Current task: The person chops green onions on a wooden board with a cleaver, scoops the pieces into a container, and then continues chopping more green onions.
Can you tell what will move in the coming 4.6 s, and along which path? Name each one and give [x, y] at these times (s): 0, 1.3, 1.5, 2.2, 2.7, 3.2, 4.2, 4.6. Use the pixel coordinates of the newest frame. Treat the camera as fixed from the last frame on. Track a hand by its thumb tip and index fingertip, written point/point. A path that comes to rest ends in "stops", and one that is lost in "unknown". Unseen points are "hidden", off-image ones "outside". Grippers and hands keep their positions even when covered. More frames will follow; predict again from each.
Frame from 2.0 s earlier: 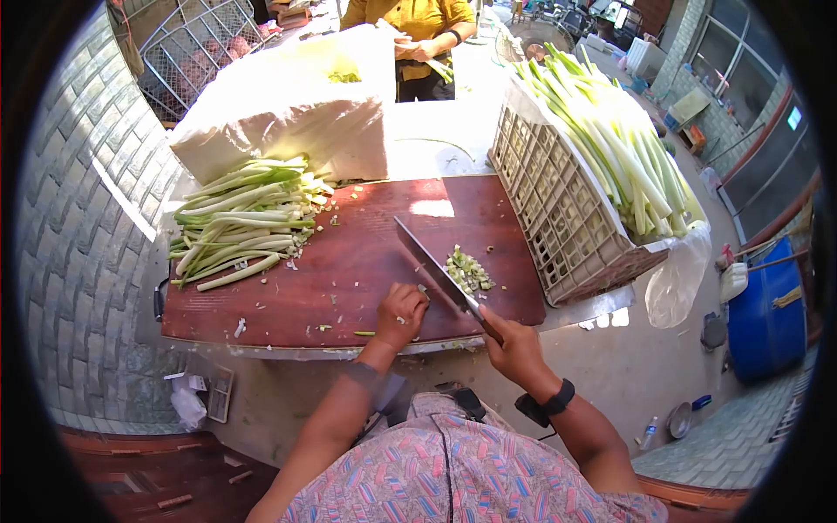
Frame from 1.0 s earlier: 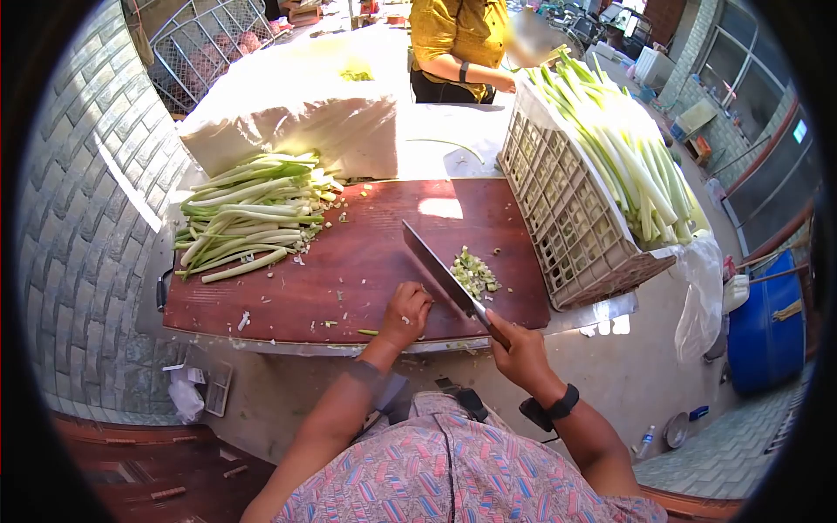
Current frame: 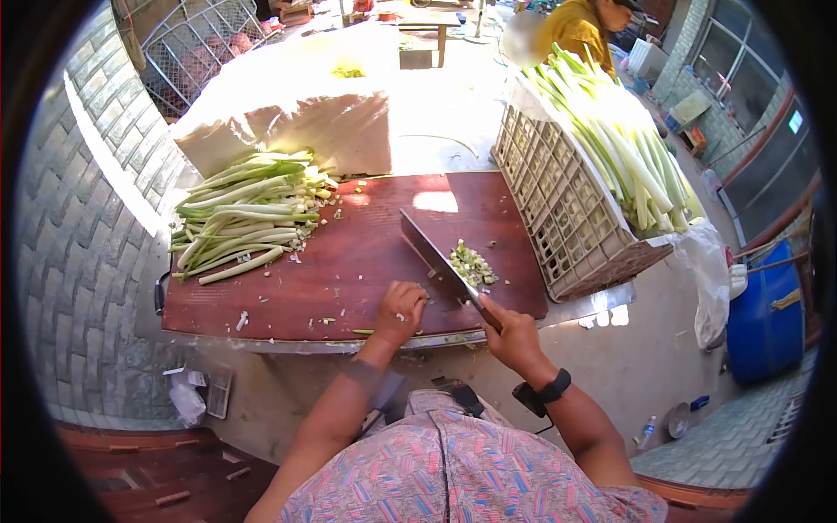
steel cleaver with brown handle: [441, 263] [427, 276] [423, 287] [450, 273] [435, 279] [429, 249] [429, 249] [416, 272]
short bunch of green onion strips: hidden hidden hidden [442, 282] [427, 289] [425, 289] [416, 291] [412, 292]
left hand: [423, 301]/[423, 297] [419, 303]/[418, 299] [416, 301]/[417, 299] [414, 300]/[413, 299] [426, 299]/[418, 294] [424, 295]/[420, 295] [421, 293]/[418, 288] [404, 299]/[402, 290]
right hand: [488, 326]/[483, 296] [484, 342]/[478, 310] [483, 350]/[473, 318] [503, 336]/[495, 307] [489, 341]/[484, 310] [472, 312]/[467, 281] [474, 312]/[471, 281] [476, 341]/[469, 308]

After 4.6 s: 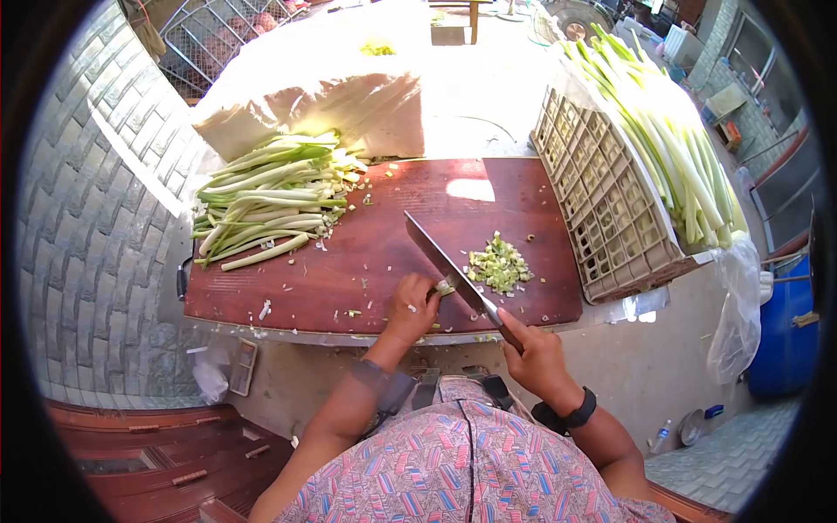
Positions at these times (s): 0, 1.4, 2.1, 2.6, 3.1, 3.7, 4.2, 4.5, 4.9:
steel cleaver with brown handle: [449, 269] [442, 267] [455, 280] [425, 297] [463, 270] [442, 286] [450, 276] [438, 289] [427, 270]
small green onion leaf piece: [390, 325] [390, 325] [422, 314] hidden hidden hidden hidden hidden hidden
left hand: [434, 294]/[433, 285] [443, 294]/[443, 290] [404, 328]/[403, 323] [414, 326]/[413, 328] [438, 296]/[437, 293] [437, 292]/[437, 289] [440, 294]/[440, 291] [429, 300]/[427, 294] [432, 302]/[429, 295]
right hand: [507, 346]/[502, 311] [502, 327]/[490, 294] [526, 339]/[517, 308] [495, 344]/[478, 317] [525, 332]/[518, 301] [506, 336]/[492, 309] [515, 332]/[505, 303] [509, 338]/[494, 312] [494, 323]/[483, 292]

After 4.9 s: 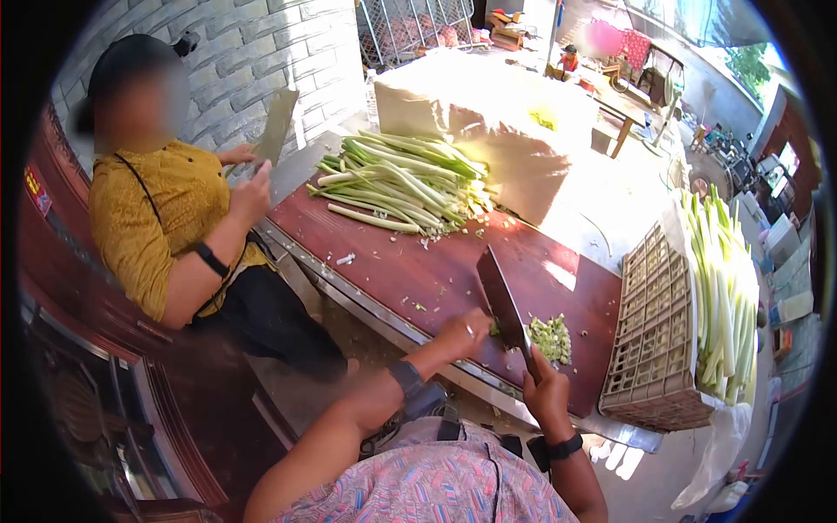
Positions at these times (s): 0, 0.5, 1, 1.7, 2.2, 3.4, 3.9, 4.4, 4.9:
steel cleaver with brown handle: [504, 306] [507, 302] [498, 318] [551, 361] [545, 338] [560, 368] [549, 367] [547, 373] [539, 356]
long green onion stalk: [373, 221] [371, 219] [394, 251] [463, 314] [461, 321] [476, 320] stops
left hand: [487, 336]/[488, 330] [398, 238]/[400, 227] [415, 267]/[422, 256] [488, 335]/[500, 326] [491, 342]/[501, 333] [508, 351]/[521, 328] [510, 361]/[520, 331] unknown
right hand: [528, 375]/[534, 346] [523, 379]/[535, 351] [526, 393]/[538, 365] [574, 425]/[582, 399] [566, 396]/[571, 372] [569, 435]/[573, 417] [562, 433]/[563, 416] [559, 438]/[559, 421] [549, 421]/[550, 405]

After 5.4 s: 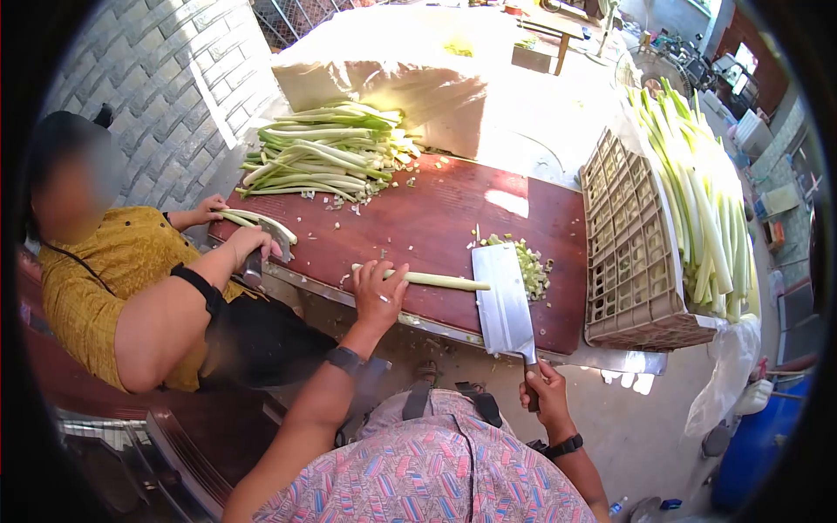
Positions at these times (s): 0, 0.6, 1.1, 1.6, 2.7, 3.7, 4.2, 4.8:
steel cleaver with brown handle: [505, 303] [494, 301] [484, 299] [466, 304] [402, 299] [435, 295] [558, 315] [531, 323]
long green onion stalk: [421, 278] [418, 278] [423, 282] [422, 284] [420, 287] [426, 277] [441, 281] [435, 283]
left hand: [406, 285]/[405, 267] [408, 282]/[408, 270] [414, 287]/[414, 277] [412, 289]/[415, 278] [395, 299]/[369, 265] [397, 289]/[384, 261] [412, 295]/[413, 275] [392, 323]/[392, 314]

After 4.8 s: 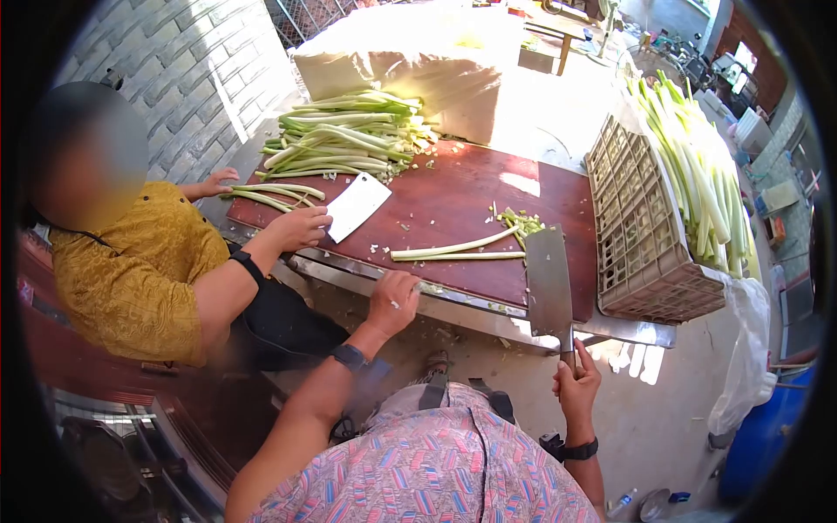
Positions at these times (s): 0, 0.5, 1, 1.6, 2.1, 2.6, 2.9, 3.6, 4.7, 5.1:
steel cleaver with brown handle: [549, 288] [573, 300] [573, 308] [573, 306] [519, 272] [473, 252] [457, 232] [569, 242] [581, 265] [582, 267]
long green onion stalk: [458, 252] [458, 252] [458, 252] [456, 252] [462, 253] [461, 252] [462, 250] [501, 248] [512, 245] [502, 241]
left hand: [416, 291]/[417, 282] [487, 332]/[501, 314] [417, 309]/[414, 289] [455, 290]/[457, 273] [459, 259]/[459, 249] [458, 254]/[453, 251] [455, 261]/[455, 258] [511, 230]/[510, 221] [524, 210]/[527, 204] [497, 247]/[496, 228]
right hand: [560, 365]/[574, 338] [576, 378]/[591, 354] [575, 387]/[590, 362] [567, 387]/[576, 370] [550, 362]/[562, 334] [516, 337]/[513, 300] [502, 307]/[497, 274] [589, 333]/[601, 301] [594, 343]/[608, 314] [592, 343]/[608, 315]

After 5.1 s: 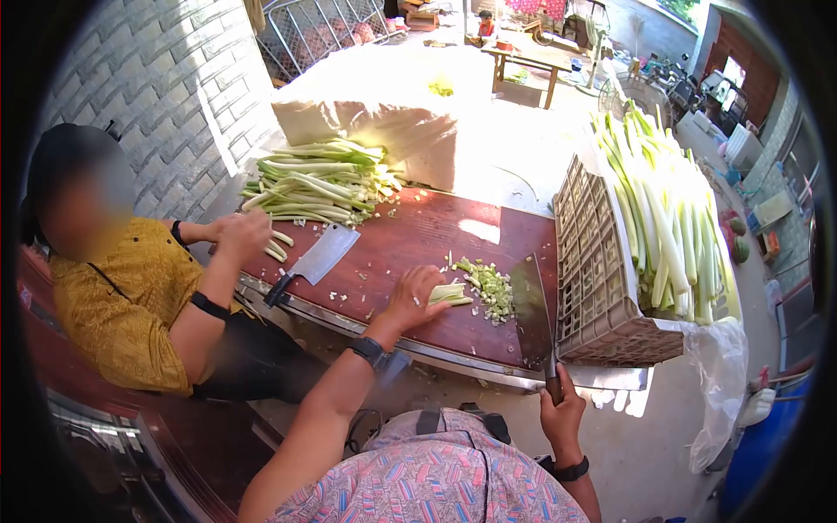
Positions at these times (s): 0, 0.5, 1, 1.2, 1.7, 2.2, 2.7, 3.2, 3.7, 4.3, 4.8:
steel cleaver with brown handle: [534, 316] [483, 292] [468, 291] [473, 292] [460, 300] [467, 273] [448, 291] [451, 282] [449, 272] [444, 286] [456, 282]
long green onion stalk: [443, 294] [449, 297] [445, 300] [445, 301] [441, 302] [438, 303] [407, 309] [414, 307] stops
left hand: [445, 298]/[442, 280] [450, 315]/[449, 301] [448, 314]/[447, 306] [449, 312]/[446, 309] [449, 309]/[448, 309] [448, 312]/[447, 309] stops
right hand: [543, 393]/[560, 365] [519, 377]/[525, 344] [501, 371]/[509, 339] [507, 369]/[512, 333] [504, 377]/[499, 342] [497, 346]/[498, 313] [490, 364]/[483, 330] [495, 361]/[490, 327] [483, 339]/[482, 306] [485, 360]/[480, 324] [491, 359]/[492, 324]

